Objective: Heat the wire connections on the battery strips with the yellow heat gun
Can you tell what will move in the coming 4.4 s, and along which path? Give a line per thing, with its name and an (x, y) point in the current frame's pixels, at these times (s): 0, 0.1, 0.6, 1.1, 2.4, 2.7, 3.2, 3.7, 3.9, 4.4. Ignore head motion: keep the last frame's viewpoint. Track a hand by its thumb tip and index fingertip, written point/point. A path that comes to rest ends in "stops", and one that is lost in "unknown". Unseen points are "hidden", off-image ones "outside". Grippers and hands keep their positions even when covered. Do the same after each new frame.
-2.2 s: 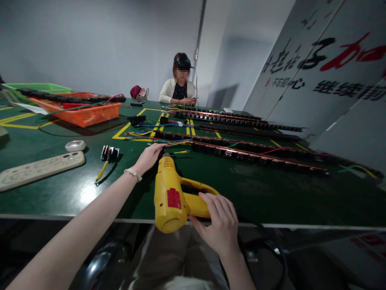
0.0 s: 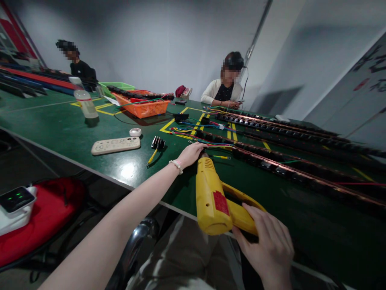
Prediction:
yellow heat gun: (214, 199) (218, 199) (237, 201) (235, 200) (229, 200) (241, 201) (229, 197) (202, 195) (201, 195) (214, 198)
right hand: (233, 218)/(244, 205) (238, 219)/(248, 206) (258, 226)/(271, 212) (254, 227)/(270, 214) (250, 224)/(263, 210) (261, 227)/(277, 215) (246, 225)/(263, 214) (220, 219)/(234, 205) (219, 219)/(233, 205) (234, 220)/(246, 207)

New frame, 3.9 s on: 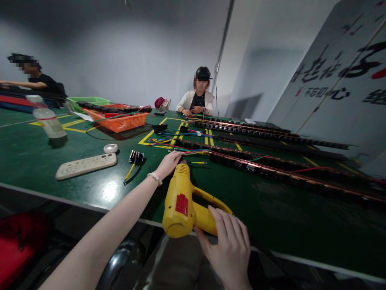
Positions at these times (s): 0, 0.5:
yellow heat gun: (180, 203) (193, 204)
right hand: (198, 224)/(209, 208) (212, 222)/(221, 207)

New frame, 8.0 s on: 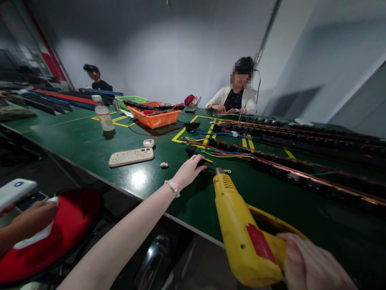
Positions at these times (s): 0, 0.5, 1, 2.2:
yellow heat gun: (245, 234) (242, 233) (269, 233) (236, 235)
right hand: (285, 244)/(276, 236) (290, 242)/(276, 235) (325, 254)/(308, 244) (284, 247)/(272, 241)

